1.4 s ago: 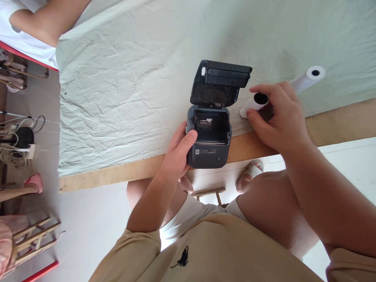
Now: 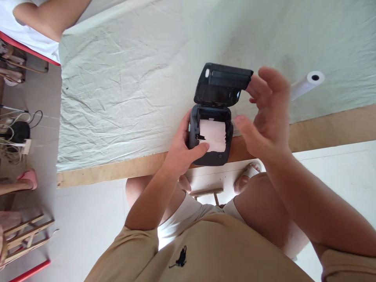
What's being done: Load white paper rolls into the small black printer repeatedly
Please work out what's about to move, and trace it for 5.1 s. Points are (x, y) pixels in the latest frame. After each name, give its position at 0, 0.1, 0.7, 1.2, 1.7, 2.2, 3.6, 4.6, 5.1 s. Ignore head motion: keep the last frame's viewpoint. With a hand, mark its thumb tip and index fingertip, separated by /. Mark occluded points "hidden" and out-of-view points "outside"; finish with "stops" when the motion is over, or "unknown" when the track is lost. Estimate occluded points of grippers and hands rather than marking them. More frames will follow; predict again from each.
thin white paper roll with wide black core: (212, 132) (213, 136) (209, 151) (207, 148) (213, 130) (214, 132) (253, 104) stops
thick white paper roll with narrow core: (307, 84) (307, 84) (307, 84) (307, 84) (307, 84) (307, 84) (307, 84) (283, 92) (282, 88)
left hand: (214, 141)/(198, 109) (213, 141)/(198, 110) (204, 128)/(202, 119) (189, 115)/(197, 128) (201, 119)/(207, 122) (200, 121)/(208, 123) (198, 119)/(206, 123) unknown
right hand: (243, 118)/(254, 75) (248, 122)/(253, 84) (218, 138)/(213, 114) (219, 141)/(218, 111) (240, 121)/(246, 117) (224, 130)/(220, 130) (283, 97)/(315, 58) (263, 108)/(299, 70) (271, 109)/(300, 83)

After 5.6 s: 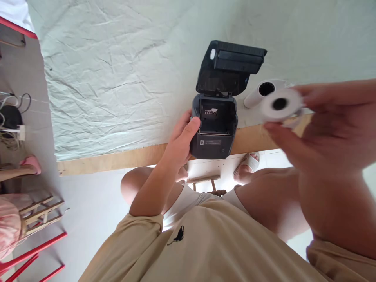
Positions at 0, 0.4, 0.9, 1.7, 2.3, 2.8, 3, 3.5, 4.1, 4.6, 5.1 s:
thick white paper roll with narrow core: (283, 107) (208, 112) (214, 131) (215, 144) (218, 149) (213, 148) (215, 148) (219, 130) (363, 60) (319, 69) (327, 67)
left hand: (201, 109)/(205, 114) (198, 113)/(204, 114) (218, 138)/(198, 99) (206, 129)/(207, 107) (211, 123)/(206, 105) (186, 102)/(195, 125) (185, 100)/(196, 121) (207, 117)/(211, 117) (203, 111)/(206, 115) stops
right hand: (249, 120)/(270, 100) (225, 110)/(225, 125) (246, 114)/(250, 90) (225, 127)/(249, 127) (224, 124)/(252, 126) (224, 142)/(247, 129) (232, 133)/(251, 132) (224, 120)/(227, 126) (344, 49)/(343, 41) (287, 82)/(314, 47) (252, 103)/(256, 82)

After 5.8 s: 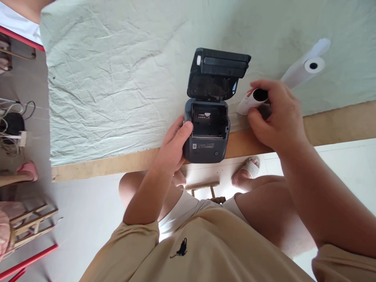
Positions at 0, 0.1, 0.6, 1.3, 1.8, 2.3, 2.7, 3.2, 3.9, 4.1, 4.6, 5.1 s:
thin white paper roll with wide black core: (253, 100) (251, 101) (263, 90) (202, 126) (207, 142) (206, 144) (201, 145) (206, 126) (221, 119) (270, 83) (245, 97) (247, 98)
thick white paper roll with narrow core: (304, 73) (304, 73) (304, 73) (304, 73) (304, 73) (304, 73) (304, 73) (304, 73) (304, 73) (304, 73) (304, 73) (296, 74)
left hand: (192, 115)/(200, 121) (193, 114)/(200, 120) (192, 115)/(200, 121) (197, 126)/(198, 110) (210, 139)/(194, 104) (194, 118)/(198, 111) (174, 110)/(191, 123) (183, 112)/(198, 119) (189, 112)/(199, 121) (189, 110)/(196, 123) (190, 113)/(197, 124) (184, 108)/(198, 123)
right hand: (245, 112)/(244, 87) (245, 111)/(243, 87) (246, 106)/(258, 71) (211, 131)/(211, 139) (240, 114)/(236, 86) (215, 129)/(211, 97) (215, 138)/(212, 101) (241, 111)/(230, 112) (228, 124)/(217, 102) (245, 95)/(250, 84) (238, 110)/(243, 80) (278, 91)/(293, 59)

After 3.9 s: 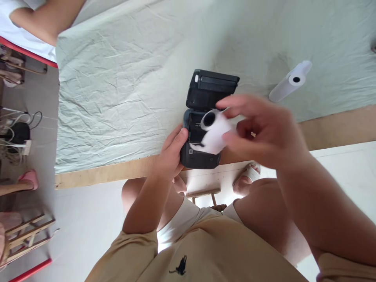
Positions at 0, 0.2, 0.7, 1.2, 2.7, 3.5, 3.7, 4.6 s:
thin white paper roll with wide black core: (215, 128) (257, 96) (239, 107) stops
thick white paper roll with narrow core: (288, 85) (288, 85) (288, 85) (283, 86) (289, 83) (196, 136) (204, 135) (201, 152)
left hand: (188, 121)/(198, 129) (187, 120)/(195, 131) (188, 122)/(196, 131) (183, 118)/(196, 130) (184, 119)/(196, 128) (194, 131)/(194, 118) (202, 141)/(192, 114) (193, 130)/(196, 123)
right hand: (223, 132)/(213, 112) (237, 105)/(242, 96) (234, 118)/(236, 91) (271, 100)/(281, 72) (271, 93)/(300, 60) (203, 138)/(205, 151) (226, 116)/(218, 112) (211, 139)/(228, 138)

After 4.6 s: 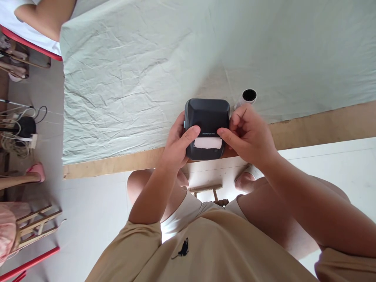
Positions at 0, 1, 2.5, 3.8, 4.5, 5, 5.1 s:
thin white paper roll with wide black core: (247, 99) (247, 99) (247, 99) (219, 116) (208, 124) (209, 128) (210, 136)
thick white paper roll with narrow core: (207, 143) (209, 132) (283, 80) stops
left hand: (200, 120)/(202, 115) (182, 106)/(199, 120) (190, 112)/(201, 122) (201, 116)/(201, 121) (197, 119)/(199, 116) (212, 137)/(199, 109) (212, 137)/(199, 110)

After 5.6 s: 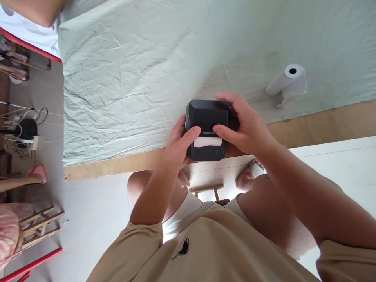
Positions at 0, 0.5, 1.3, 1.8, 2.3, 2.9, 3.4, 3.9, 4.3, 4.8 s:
thin white paper roll with wide black core: (207, 142) (207, 141) (204, 138) (206, 130) (210, 133) (210, 142) (217, 123) (217, 126) (281, 87) (245, 99)
left hand: (203, 121)/(201, 117) (201, 122)/(200, 117) (199, 116)/(197, 120) (189, 108)/(208, 97) (195, 109)/(214, 114) (188, 112)/(199, 121) (197, 113)/(207, 116) (199, 114)/(209, 114) (197, 113)/(207, 115) (196, 114)/(206, 113)
right hand: (213, 128)/(210, 100) (212, 128)/(208, 102) (211, 125)/(208, 102) (214, 120)/(210, 103) (216, 123)/(212, 100) (212, 142)/(210, 102) (235, 104)/(252, 108) (219, 125)/(216, 126) (249, 111)/(246, 81) (236, 113)/(238, 95)

